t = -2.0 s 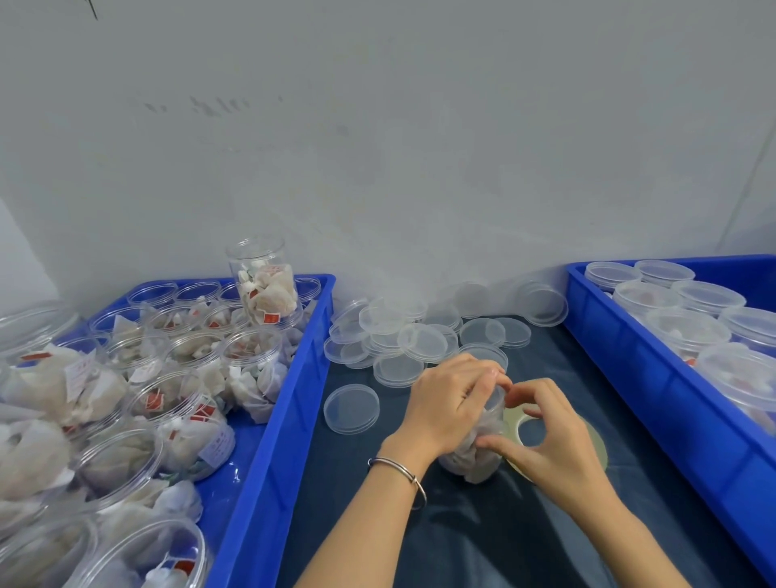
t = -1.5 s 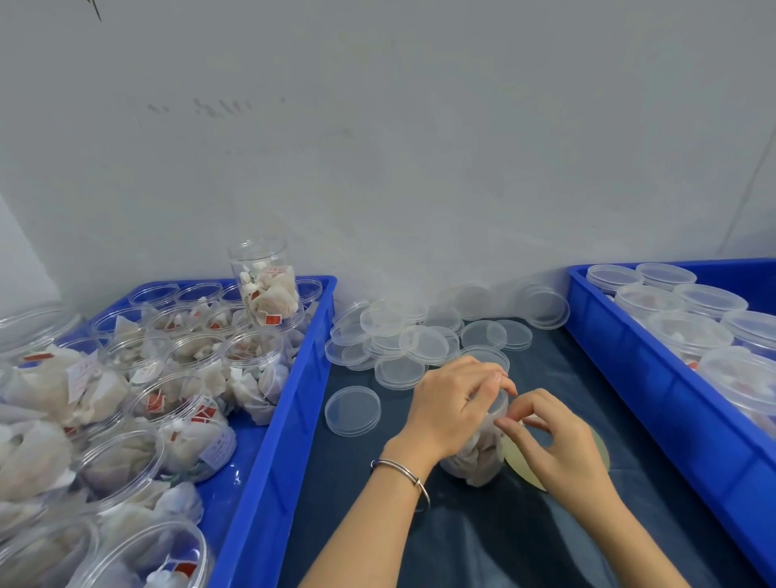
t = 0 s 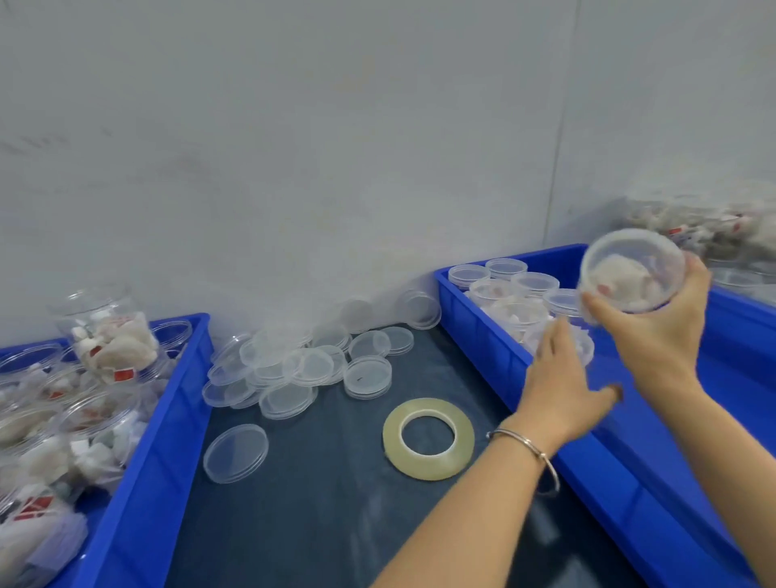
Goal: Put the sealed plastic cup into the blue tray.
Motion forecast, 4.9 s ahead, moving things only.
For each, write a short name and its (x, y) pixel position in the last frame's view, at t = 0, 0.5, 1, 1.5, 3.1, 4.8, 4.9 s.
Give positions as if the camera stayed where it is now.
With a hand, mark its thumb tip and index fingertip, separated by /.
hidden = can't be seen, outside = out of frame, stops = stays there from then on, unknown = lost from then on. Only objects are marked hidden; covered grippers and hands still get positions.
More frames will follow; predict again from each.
clear plastic cup of sachets: (630, 278) (595, 350) (509, 338) stops
clear plastic cup of sachets: outside outside outside outside outside outside (46, 378)
right hand: (584, 291)/(655, 257) (615, 339)/(614, 348) (513, 313)/(516, 288) (122, 467)/(107, 432) (11, 547)/(20, 487) (21, 415)/outside (104, 371)/(85, 384)

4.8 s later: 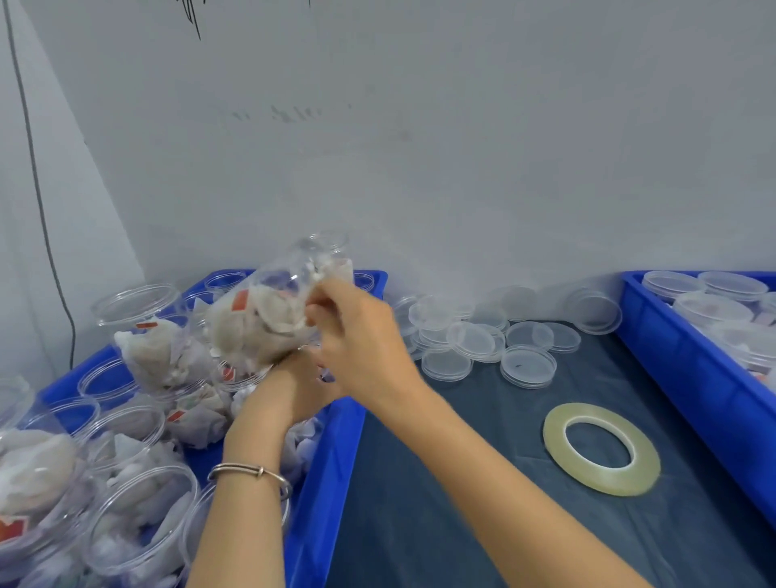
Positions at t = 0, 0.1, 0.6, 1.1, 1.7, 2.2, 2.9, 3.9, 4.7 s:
clear plastic cup of sachets: (264, 315) (314, 295) (510, 429) (512, 455) (518, 453) (513, 453) (510, 447) (520, 452) (531, 454)
roll of clear tape: (601, 449) (601, 449) (601, 449) (601, 449) (601, 449) (601, 449) (601, 449) (601, 449) (662, 470)
round translucent plastic lid: (401, 397) (401, 397) (401, 397) (404, 394) (518, 412) (508, 409) (507, 408) (522, 410) (530, 417)
left hand: (353, 383)/(329, 359) (365, 384)/(338, 364) (523, 435)/(495, 374) (435, 409)/(406, 381) (553, 450)/(533, 397) (533, 427)/(523, 399) (544, 453)/(522, 405) (563, 485)/(541, 425) (528, 399)/(501, 357)
right hand: (318, 316)/(305, 318) (372, 298)/(363, 304) (517, 424)/(512, 428) (535, 481)/(526, 426) (599, 521)/(600, 460) (456, 406)/(457, 365) (468, 429)/(469, 378) (478, 416)/(473, 396) (651, 408)/(655, 458)

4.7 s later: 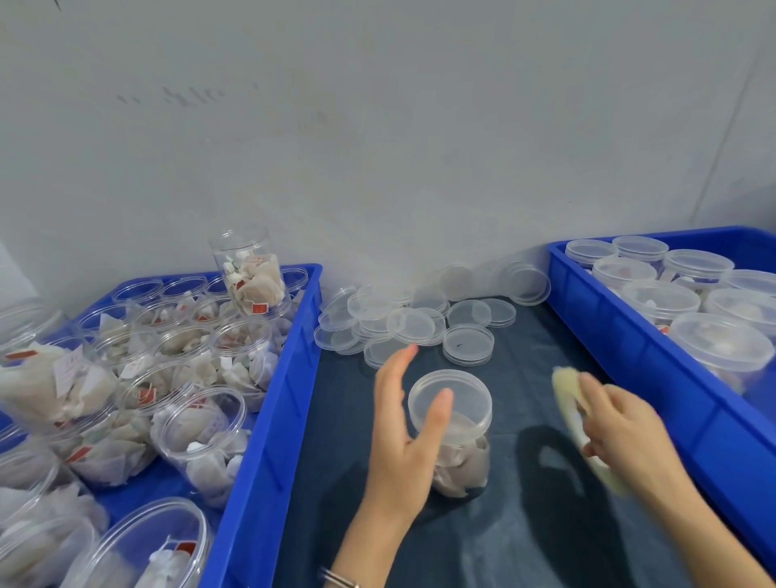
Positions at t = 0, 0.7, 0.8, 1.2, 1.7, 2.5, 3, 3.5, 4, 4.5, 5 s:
clear plastic cup of sachets: (453, 443) (453, 443) (453, 443) (453, 443) (453, 443) (453, 443) (457, 421) (459, 407) (451, 412) (446, 419) (447, 420)
roll of clear tape: (587, 430) (533, 415) (536, 420) (578, 395) (565, 419) (562, 419) (554, 403) (549, 393) (560, 437) (611, 372) (539, 331)
round translucent plastic lid: (450, 405) (450, 405) (450, 405) (450, 405) (450, 405) (450, 405) (459, 385) (458, 371) (449, 380) (443, 388) (444, 388)
left hand: (454, 383)/(428, 342) (507, 377)/(510, 352) (491, 375)/(496, 369) (465, 400)/(471, 416) (419, 452)/(426, 455) (418, 440)/(424, 442) (432, 404)/(424, 375) (492, 429)/(451, 379) (470, 433)/(435, 384) (461, 445)/(430, 390) (454, 447)/(427, 391)
right hand: (573, 373)/(580, 420) (515, 444)/(530, 448) (519, 450)/(533, 454) (538, 414)/(553, 336) (495, 424)/(479, 391) (494, 435)/(482, 407) (496, 408)/(489, 392) (485, 396)/(470, 360) (553, 404)/(569, 439) (604, 384)/(631, 393) (506, 348)/(528, 342)

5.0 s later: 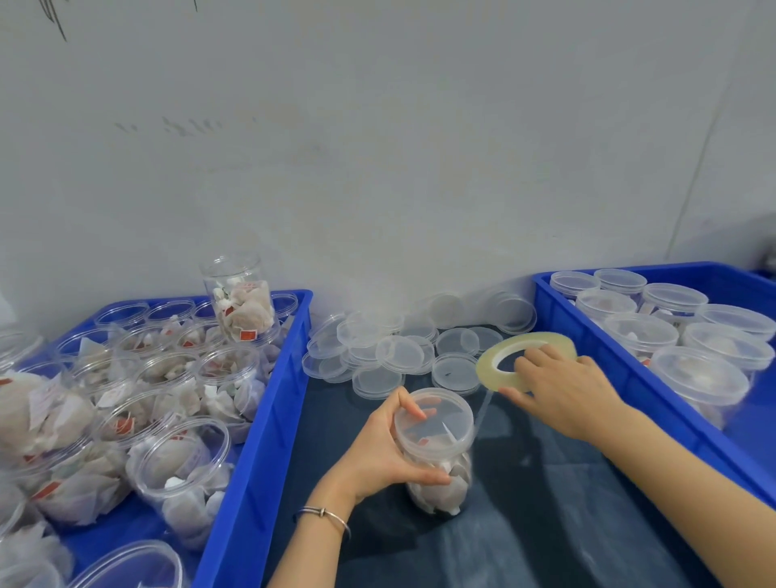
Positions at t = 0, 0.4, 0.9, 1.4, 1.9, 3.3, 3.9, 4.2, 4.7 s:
clear plastic cup of sachets: (436, 456) (435, 456) (430, 452) (432, 453) (434, 456) (417, 456) (422, 454) (426, 456) (427, 450)
roll of clear tape: (526, 363) (466, 362) (491, 361) (578, 384) (539, 365) (506, 383) (473, 386) (478, 380) (483, 366)
round translucent plastic lid: (434, 423) (434, 424) (424, 417) (426, 413) (428, 416) (413, 417) (418, 418) stops
left hand: (443, 482)/(417, 423) (446, 483)/(424, 411) (463, 459)/(421, 366) (479, 434)/(441, 380) (477, 438)/(445, 381) (449, 451)/(425, 379) (405, 450)/(450, 410) (462, 413)/(436, 394) (462, 403)/(431, 379)
right hand: (494, 379)/(516, 373) (440, 380)/(457, 367) (462, 375)/(484, 371) (550, 406)/(574, 411) (506, 375)/(530, 381) (512, 412)/(531, 409) (466, 402)/(489, 405) (459, 396)/(486, 401) (460, 390)/(486, 391)

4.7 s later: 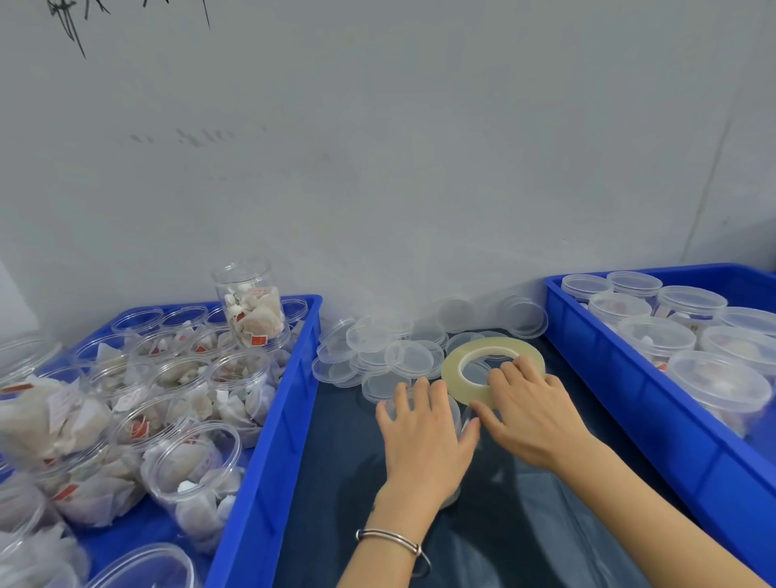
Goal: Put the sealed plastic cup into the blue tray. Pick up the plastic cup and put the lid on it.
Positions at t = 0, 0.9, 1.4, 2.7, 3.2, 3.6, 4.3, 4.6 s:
clear plastic cup of sachets: (436, 456) (440, 458) hidden (452, 440) (612, 381) outside outside outside
roll of clear tape: (492, 371) (494, 371) (495, 378) (531, 454) (527, 460) stops
round translucent plastic lid: (428, 418) (432, 417) hidden (445, 401) (608, 364) outside outside outside
left hand: (472, 409)/(440, 384) (468, 413)/(445, 379) (473, 419)/(461, 406) (478, 394)/(465, 383) (634, 393)/(628, 330) unknown
right hand: (469, 395)/(496, 396) (471, 390)/(494, 391) (469, 399)/(495, 402) (494, 493)/(514, 450) (574, 397)/(594, 328) (769, 397)/outside (759, 394)/outside (657, 353)/(660, 318)

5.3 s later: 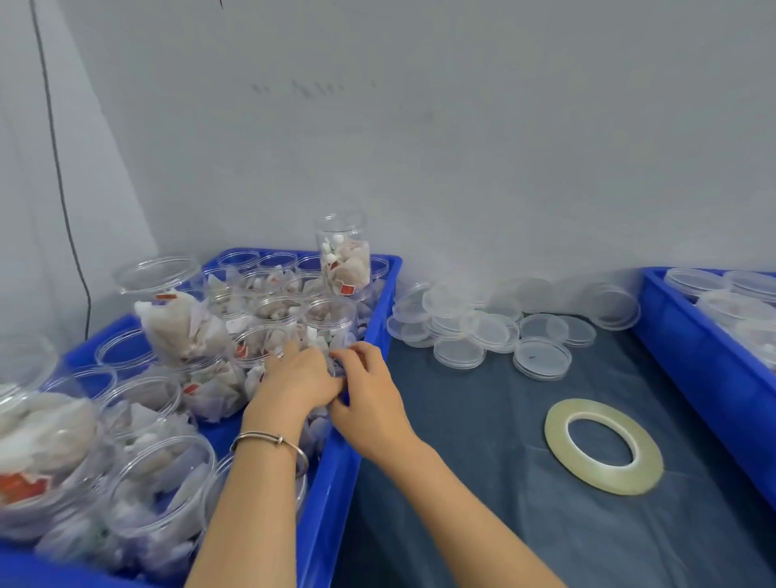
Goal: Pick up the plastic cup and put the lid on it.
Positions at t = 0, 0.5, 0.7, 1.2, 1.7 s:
clear plastic cup of sachets: (309, 406) (366, 302) (496, 349) (548, 437) (549, 438)
left hand: (332, 378)/(313, 381) (393, 288)/(394, 286) (515, 338)/(516, 329) (486, 392)/(466, 350) (483, 369)/(456, 340)
right hand: (334, 392)/(328, 352) (325, 368)/(391, 278) (435, 369)/(496, 303) (507, 470)/(561, 406) (505, 471)/(556, 409)

